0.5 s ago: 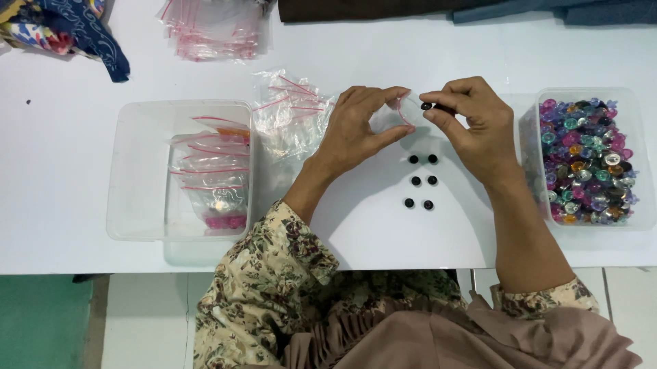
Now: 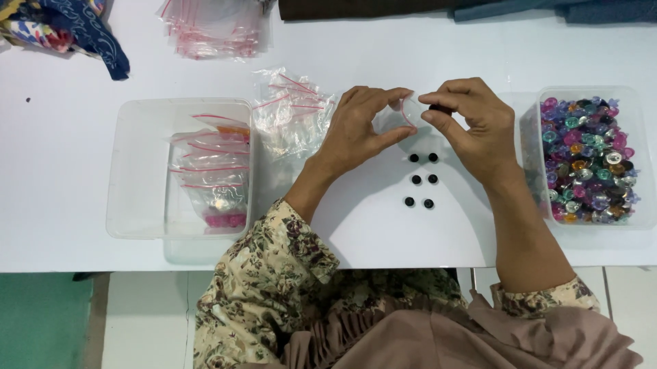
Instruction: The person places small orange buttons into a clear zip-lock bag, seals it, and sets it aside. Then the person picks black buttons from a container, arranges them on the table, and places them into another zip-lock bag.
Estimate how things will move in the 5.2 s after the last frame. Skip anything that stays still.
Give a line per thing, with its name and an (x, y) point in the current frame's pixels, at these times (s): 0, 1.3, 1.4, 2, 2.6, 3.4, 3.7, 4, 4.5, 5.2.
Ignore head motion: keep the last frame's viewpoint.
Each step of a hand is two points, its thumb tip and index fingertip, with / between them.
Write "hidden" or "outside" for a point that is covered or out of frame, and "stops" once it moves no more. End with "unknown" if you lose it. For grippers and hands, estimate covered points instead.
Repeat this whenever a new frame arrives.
small clear zip-lock bag: (408, 112) (410, 109) (410, 109) (410, 112) (414, 112) (417, 113) (415, 116) (416, 117) (419, 121) (418, 114)
black button: (414, 158) (433, 105) (429, 106) hidden hidden hidden hidden hidden hidden hidden
black button: (433, 157) hidden hidden (412, 113) hidden hidden hidden hidden hidden hidden
black button: (416, 179) (416, 179) (416, 179) (416, 179) (416, 179) (444, 97) (440, 112) (407, 125) hidden hidden
black button: (432, 178) (432, 178) (432, 178) (432, 178) (432, 178) hidden hidden hidden (419, 120) hidden
left hand: (412, 131)/(408, 90) (410, 128)/(405, 88) (410, 129)/(406, 89) (411, 131)/(407, 91) (415, 131)/(412, 92) (415, 133)/(414, 93) (418, 134)/(416, 96) (416, 138)/(415, 98) (417, 141)/(417, 102) (418, 134)/(416, 94)
right hand: (424, 110)/(423, 96) (433, 110)/(432, 96) (428, 111)/(428, 97) (425, 113)/(422, 96) (423, 185)/(419, 164) (442, 102)/(445, 85) (439, 118)/(441, 102) (437, 120)/(438, 101) (444, 119)/(442, 103) (427, 216)/(424, 183)

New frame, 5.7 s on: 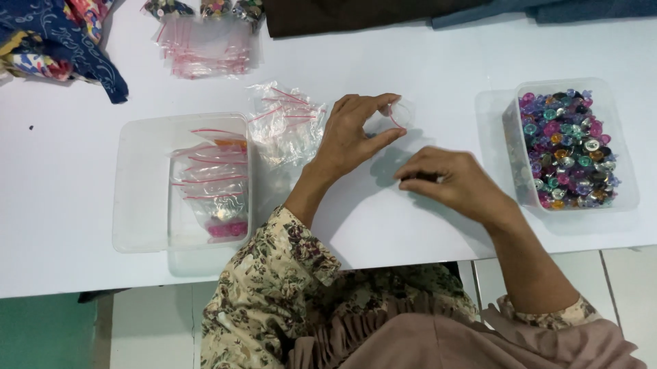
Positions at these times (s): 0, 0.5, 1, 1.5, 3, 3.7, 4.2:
small clear zip-lock bag: (399, 114) (405, 120) (406, 123) (408, 124) (413, 101) (418, 103) (420, 110)
black button: (411, 151) (421, 98) (419, 107) hidden hidden hidden hidden
left hand: (402, 133)/(396, 95) (407, 140)/(403, 102) (408, 144)/(404, 104) (410, 145)/(406, 105) (410, 119)/(409, 116) (405, 125)/(401, 121) (410, 129)/(407, 120)
right hand: (400, 186)/(395, 175) (414, 104)/(421, 93) (413, 111)/(419, 102) (417, 109)/(418, 102) (416, 110)/(415, 113) (418, 109)/(420, 115) (410, 113)/(415, 119)

